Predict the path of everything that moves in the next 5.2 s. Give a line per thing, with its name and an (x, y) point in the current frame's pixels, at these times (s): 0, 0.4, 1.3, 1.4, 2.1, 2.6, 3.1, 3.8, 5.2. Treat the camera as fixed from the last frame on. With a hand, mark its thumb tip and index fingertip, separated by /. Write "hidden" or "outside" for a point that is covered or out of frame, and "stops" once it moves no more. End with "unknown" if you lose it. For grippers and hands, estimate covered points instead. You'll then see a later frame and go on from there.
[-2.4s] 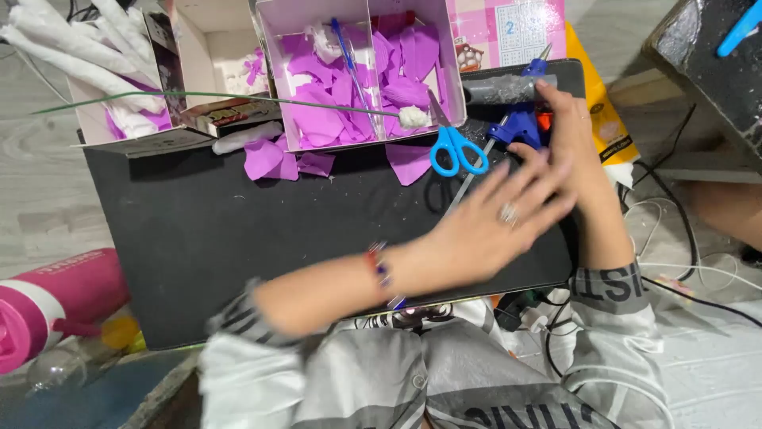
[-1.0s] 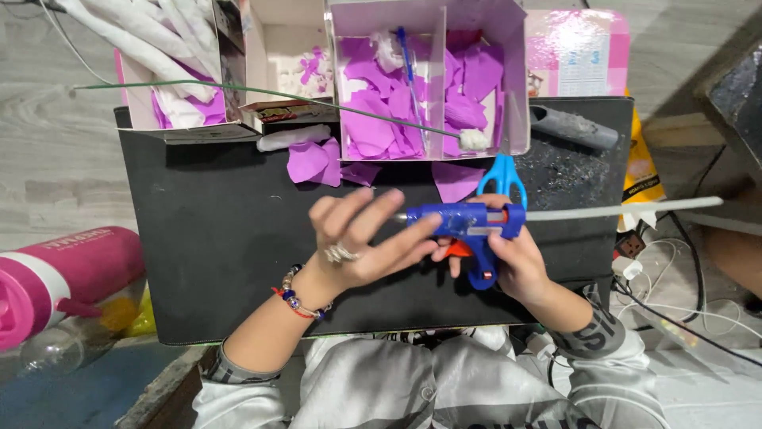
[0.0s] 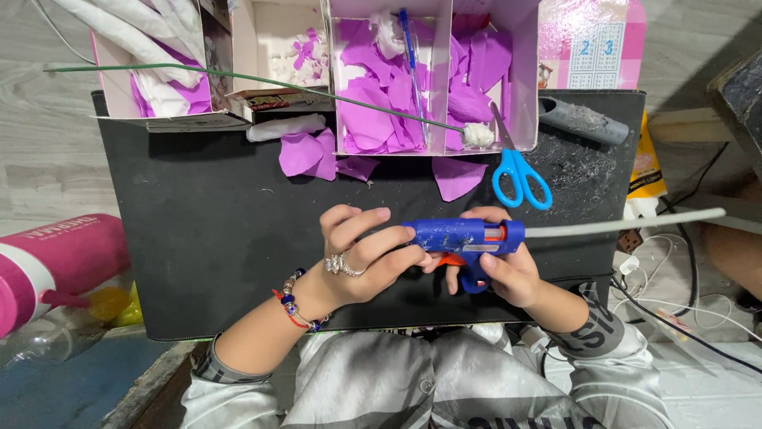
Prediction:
blue hot glue gun with glue stick: (462, 240) (456, 238) (447, 221) (452, 234) (465, 270) (468, 261) (470, 260) (475, 260) (483, 251)
blue-handled scissors: (514, 164) (514, 164) (564, 78) (535, 74) stops
left hand: (430, 256)/(423, 250) (438, 241)/(442, 211) (428, 226)/(422, 197) (431, 239)/(425, 212) (433, 270)/(439, 249) (413, 249)/(436, 235) (433, 282)/(436, 261) (438, 287)/(440, 256) (426, 271)/(438, 261)
right hand: (490, 259)/(469, 216) (481, 265)/(444, 203) (557, 130)/(528, 132) (585, 140)/(559, 125) (499, 281)/(443, 241) (469, 265)/(446, 233) (483, 253)/(458, 233) (492, 249)/(467, 228) (509, 230)/(478, 221)

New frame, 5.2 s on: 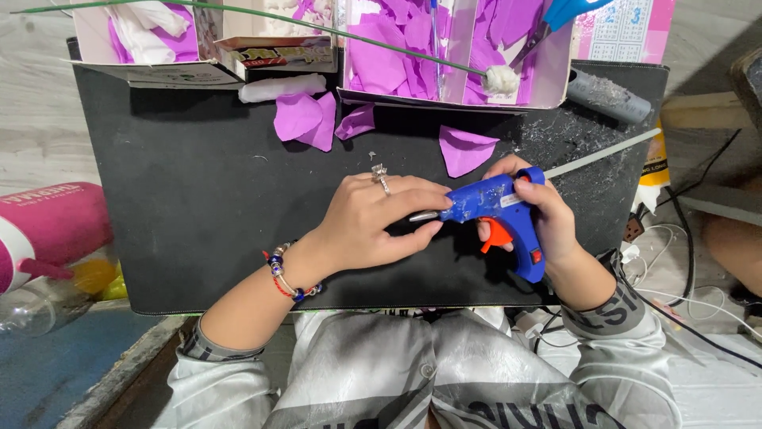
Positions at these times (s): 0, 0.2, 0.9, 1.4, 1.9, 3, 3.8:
blue hot glue gun with glue stick: (494, 203) (496, 202) (491, 205) (486, 204) (483, 214) (467, 213) (465, 211)
left hand: (435, 219)/(449, 207) (441, 216)/(448, 205) (451, 229)/(437, 197) (444, 225)/(435, 196) (455, 238)/(422, 209) (449, 222)/(435, 184) (442, 219)/(432, 183)
right hand: (522, 183)/(487, 178) (529, 182)/(493, 178) (524, 184)/(490, 180) (519, 181)/(488, 177) (512, 198)/(486, 186) (486, 209)/(483, 192) (482, 207)/(481, 191)

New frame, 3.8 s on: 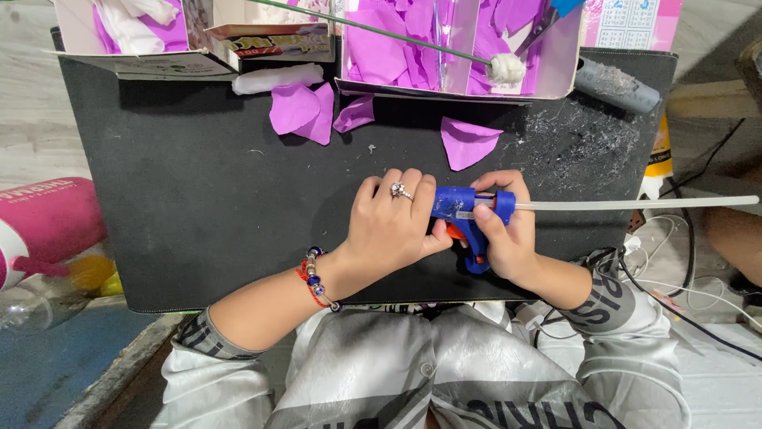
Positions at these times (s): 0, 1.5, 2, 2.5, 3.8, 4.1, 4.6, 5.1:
left hand: (440, 215)/(431, 178) (452, 231)/(450, 226) (444, 237)/(453, 235) (450, 245)/(451, 233) (462, 220)/(472, 204) (458, 222)/(456, 226) (461, 221)/(457, 223) (439, 207)/(431, 203)
right hand: (482, 203)/(481, 186) (492, 172)/(475, 168) (490, 173)/(471, 170) (489, 175)/(472, 169) (507, 203)/(491, 182) (505, 211)/(494, 189) (478, 223)/(478, 192) (493, 205)/(483, 189)

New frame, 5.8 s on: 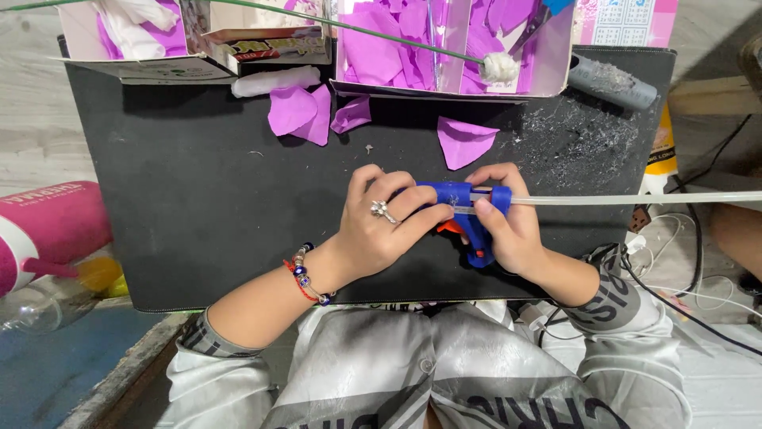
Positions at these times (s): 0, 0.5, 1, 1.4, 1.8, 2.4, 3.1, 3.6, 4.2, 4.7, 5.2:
blue hot glue gun with glue stick: (460, 200) (467, 197) (474, 195) (476, 204) (465, 213) (476, 202) (462, 202) (488, 189) (487, 198) (489, 197) (483, 213)
left hand: (450, 211)/(447, 211) (260, 145)/(256, 158) (9, 76)/outside (438, 219)/(432, 170) (424, 206)/(427, 182) (431, 213)/(438, 197) (431, 187)/(420, 197) (321, 165)/(335, 170) (231, 145)/(221, 146) (432, 195)/(428, 197) (434, 203)/(423, 202)
right hand: (482, 196)/(475, 180) (492, 192)/(484, 175) (503, 187)/(491, 172) (508, 207)/(499, 181) (481, 232)/(485, 193) (513, 195)/(492, 179) (488, 197)/(478, 183) (525, 178)/(503, 169) (525, 189)/(506, 176) (536, 192)/(511, 177) (528, 224)/(518, 195)

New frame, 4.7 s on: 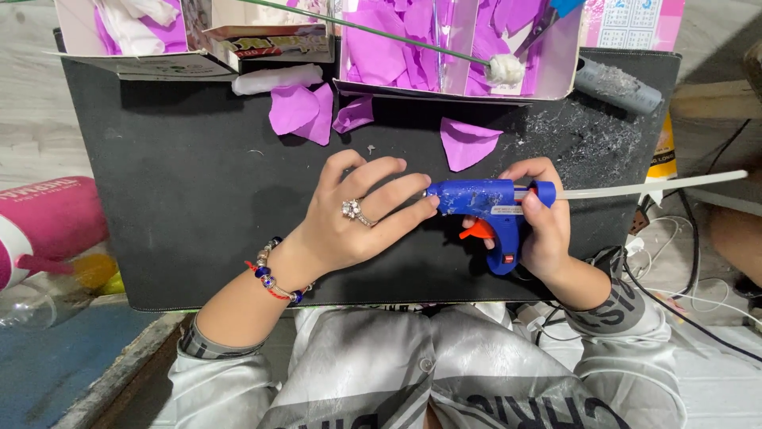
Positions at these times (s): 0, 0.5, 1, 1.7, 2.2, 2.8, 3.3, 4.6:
blue hot glue gun with glue stick: (494, 201) (488, 217) (487, 212) (469, 234) (471, 225) (474, 224) (471, 227) (487, 228)
left hand: (437, 199)/(432, 201) (440, 208)/(427, 206) (452, 236)/(445, 181) (445, 235)/(458, 199) (438, 220)/(440, 230) (445, 265)/(457, 215) (441, 252)/(449, 210) (461, 243)/(456, 225)
right hand: (541, 196)/(516, 180) (532, 228)/(522, 198) (524, 215)/(509, 188) (473, 253)/(460, 232) (483, 244)/(465, 215) (464, 221)/(456, 226) (458, 225)/(448, 231) (489, 241)/(500, 196)

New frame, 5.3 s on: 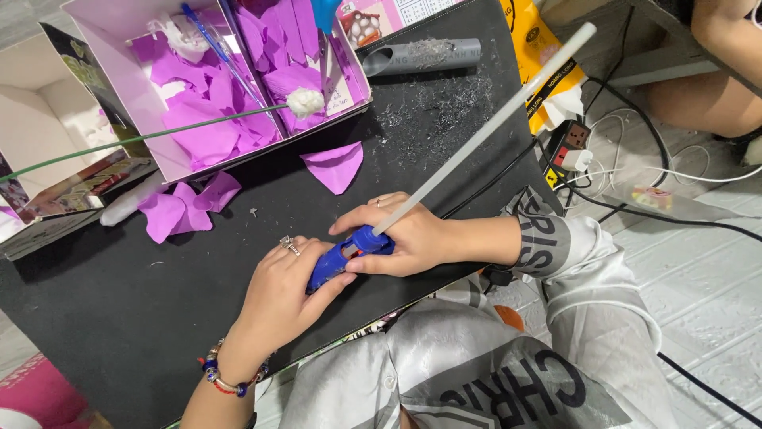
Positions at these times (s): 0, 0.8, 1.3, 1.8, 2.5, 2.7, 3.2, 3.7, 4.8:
left hand: (350, 278)/(335, 258) (331, 291)/(336, 259) (334, 283)/(332, 254) (344, 277)/(334, 257) (340, 279)/(334, 256) (340, 278)/(333, 254) (335, 285)/(335, 259) (338, 274)/(333, 252) (357, 283)/(350, 231)
right hand: (351, 265)/(337, 228) (351, 263)/(337, 227) (354, 252)/(339, 221) (352, 254)/(336, 221) (354, 248)/(340, 219) (354, 248)/(342, 218) (353, 250)/(339, 224) (353, 243)/(341, 214) (347, 268)/(333, 241)

